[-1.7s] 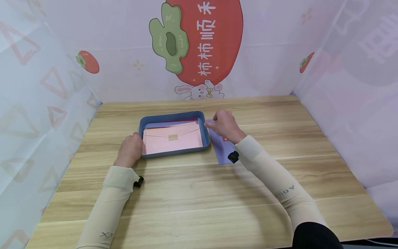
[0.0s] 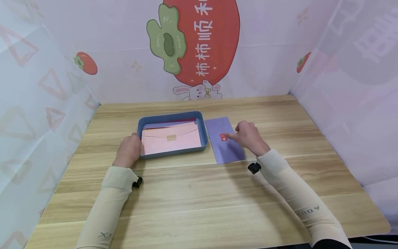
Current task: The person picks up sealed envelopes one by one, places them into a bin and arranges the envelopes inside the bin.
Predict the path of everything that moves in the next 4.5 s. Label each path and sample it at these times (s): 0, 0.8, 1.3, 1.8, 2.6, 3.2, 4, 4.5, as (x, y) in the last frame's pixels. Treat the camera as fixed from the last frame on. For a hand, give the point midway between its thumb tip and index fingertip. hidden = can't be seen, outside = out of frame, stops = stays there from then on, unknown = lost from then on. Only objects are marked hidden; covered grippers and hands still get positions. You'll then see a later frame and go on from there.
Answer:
purple envelope with red seal: (225, 140) (225, 140) (224, 140) (224, 139) (226, 131) (231, 120) (236, 111) (234, 109)
right hand: (229, 137) (234, 146) (232, 154) (232, 153) (237, 141) (244, 115) (253, 98) (251, 96)

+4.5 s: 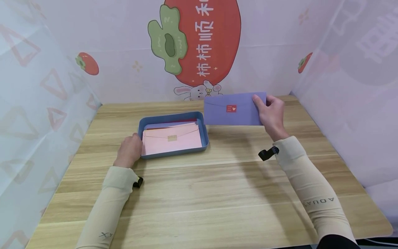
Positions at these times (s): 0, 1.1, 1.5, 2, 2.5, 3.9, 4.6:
purple envelope with red seal: (234, 109) (222, 113) (217, 115) (208, 119) (199, 122) (180, 130) (175, 134)
right hand: (252, 96) (240, 100) (234, 101) (224, 104) (215, 106) (194, 113) (191, 123)

